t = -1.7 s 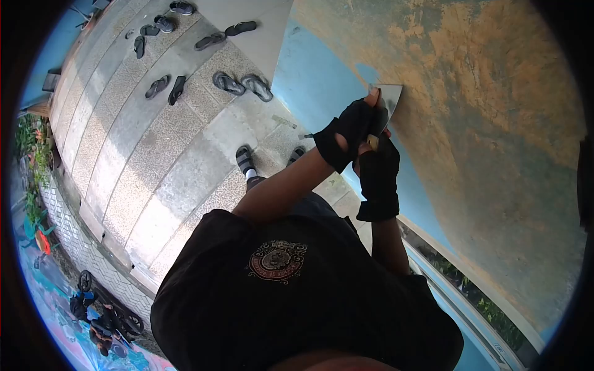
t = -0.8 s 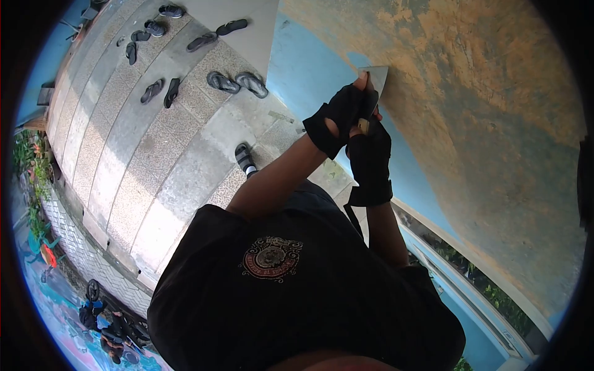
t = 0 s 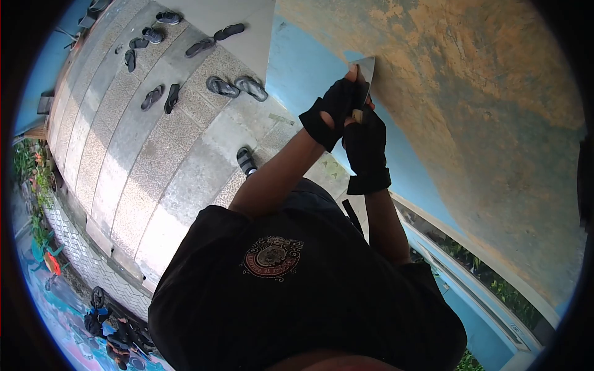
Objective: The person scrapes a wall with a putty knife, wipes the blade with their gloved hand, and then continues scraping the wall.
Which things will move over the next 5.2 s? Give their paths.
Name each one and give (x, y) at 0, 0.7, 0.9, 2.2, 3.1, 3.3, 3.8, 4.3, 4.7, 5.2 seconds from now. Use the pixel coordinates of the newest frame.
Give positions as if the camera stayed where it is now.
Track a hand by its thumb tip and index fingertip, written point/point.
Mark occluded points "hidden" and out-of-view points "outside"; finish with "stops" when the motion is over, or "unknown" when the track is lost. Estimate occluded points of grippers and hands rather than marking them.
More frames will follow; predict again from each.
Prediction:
metal putty knife with wooden handle: (363, 86) (367, 90) (358, 78) (331, 135) (380, 103) (383, 105) (376, 102) (374, 96) stops
left hand: (355, 70)/(366, 98) (351, 67)/(368, 94) (344, 61)/(361, 84) (322, 115)/(318, 130) (368, 81)/(378, 100) (370, 81)/(380, 100) (365, 83)/(376, 104) (362, 75)/(372, 95) (363, 74)/(374, 90) (364, 70)/(372, 91)
right hand: (350, 121)/(348, 120) (349, 121)/(348, 120) (346, 114)/(345, 112) (319, 164)/(319, 142) (361, 137)/(360, 127) (364, 135)/(362, 126) (356, 135)/(357, 124) (358, 125)/(356, 123) (374, 123)/(366, 123) (374, 119)/(367, 116)

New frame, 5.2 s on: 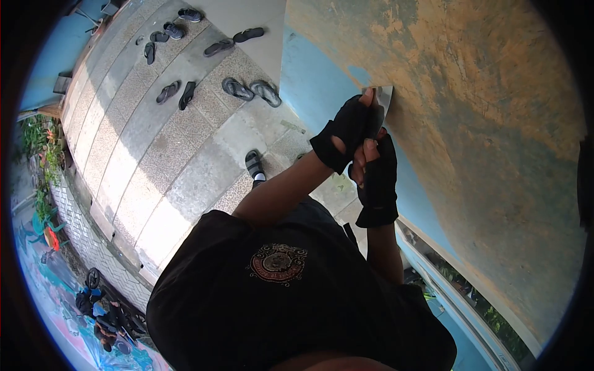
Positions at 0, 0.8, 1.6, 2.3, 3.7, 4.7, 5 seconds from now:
metal putty knife with wooden handle: (378, 116) (368, 145) (336, 146) (338, 133) (377, 112) (378, 116) (376, 112)
left hand: (367, 87)/(375, 108) (347, 120)/(370, 121) (328, 143)/(339, 135) (336, 136)/(342, 129) (362, 90)/(378, 115) (367, 93)/(379, 118) (363, 86)/(375, 113)
right hand: (372, 138)/(366, 134) (373, 190)/(361, 146) (344, 203)/(332, 153) (342, 187)/(339, 133) (367, 135)/(361, 139) (368, 138)/(363, 148) (365, 134)/(360, 144)

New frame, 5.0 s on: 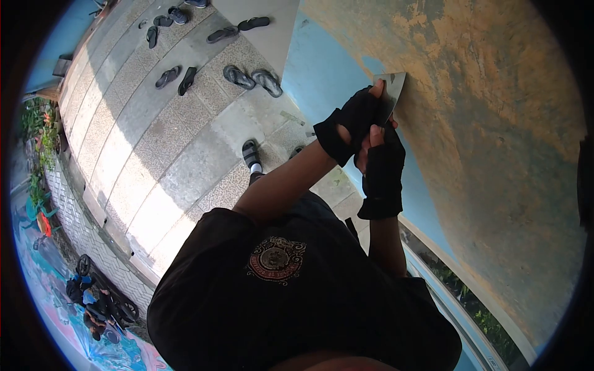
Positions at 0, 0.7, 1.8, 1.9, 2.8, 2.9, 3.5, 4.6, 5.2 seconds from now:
metal putty knife with wooden handle: (387, 103) (394, 111) (396, 106) (390, 102) (387, 93) (391, 101) (389, 99) (385, 94) (375, 85)
left hand: (376, 77)/(386, 104) (385, 88)/(391, 115) (386, 82)/(394, 111) (381, 74)/(390, 105) (374, 71)/(388, 98) (376, 77)/(388, 107) (375, 68)/(390, 96) (374, 71)/(385, 100) (364, 64)/(376, 91)
right hand: (376, 125)/(370, 135) (375, 133)/(369, 142) (380, 127)/(375, 140) (376, 123)/(370, 138) (377, 120)/(371, 135) (376, 124)/(367, 136) (376, 120)/(367, 130) (370, 115)/(363, 126) (366, 112)/(360, 126)

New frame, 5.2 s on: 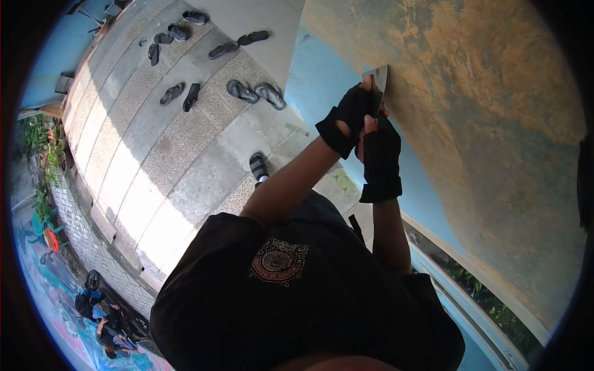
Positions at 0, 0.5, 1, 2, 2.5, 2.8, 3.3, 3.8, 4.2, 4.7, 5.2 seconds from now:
metal putty knife with wooden handle: (376, 94) (342, 98) (332, 116) (308, 158) (332, 224) (338, 269) (336, 284) (315, 264) (293, 227) (342, 208) (393, 187)
left hand: (364, 75)/(378, 99) (331, 79)/(345, 93) (323, 104)/(328, 106) (253, 163)/(268, 163) (275, 226)/(286, 223) (292, 267)/(299, 265) (280, 292)/(287, 287) (246, 248)/(255, 248) (207, 198)/(217, 197) (268, 178)/(274, 180) (331, 175)/(335, 175)
right hand: (370, 120)/(365, 133) (345, 117)/(339, 127) (335, 124)/(332, 112) (302, 178)/(309, 158) (322, 241)/(329, 220) (324, 281)/(336, 264) (315, 294)/(335, 280) (293, 275)/(314, 261) (269, 240)/(292, 224) (317, 223)/(341, 206) (375, 208)/(390, 186)

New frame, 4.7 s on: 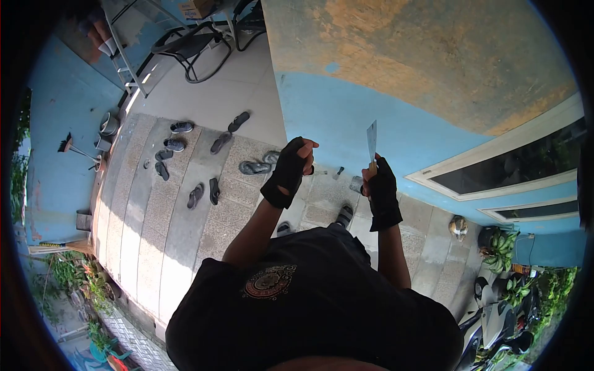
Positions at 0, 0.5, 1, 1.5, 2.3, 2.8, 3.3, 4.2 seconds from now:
metal putty knife with wooden handle: (372, 150) (393, 119) (369, 90) (360, 78) (354, 77) (356, 74) (357, 73) (347, 71)
left hand: (311, 143)/(316, 148) (348, 128)/(352, 132) (350, 84)/(365, 89) (341, 71)/(357, 77) (338, 70)/(354, 78) (339, 66)/(354, 74) (340, 64)/(355, 73) (332, 66)/(347, 72)
right hand: (363, 170)/(371, 153) (393, 138)/(392, 123) (372, 101)/(372, 106) (363, 89)/(364, 96) (358, 95)/(358, 101) (358, 88)/(358, 95) stops

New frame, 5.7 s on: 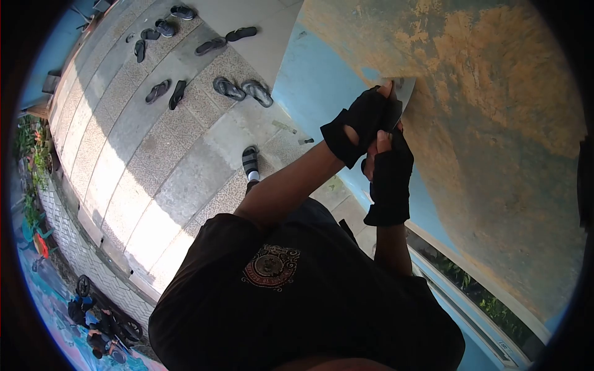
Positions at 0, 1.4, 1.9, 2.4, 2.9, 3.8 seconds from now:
metal putty knife with wooden handle: (394, 109) (388, 91) (387, 98) (389, 138) (397, 129) (354, 188)
left hand: (386, 79)/(392, 102) (373, 67)/(386, 90) (373, 73)/(384, 96) (334, 122)/(342, 129) (279, 111)/(288, 115) (312, 179)/(297, 181)
right hand: (381, 130)/(374, 140) (379, 116)/(374, 129) (378, 120)/(370, 131) (392, 155)/(384, 164) (393, 147)/(382, 139) (347, 212)/(355, 189)

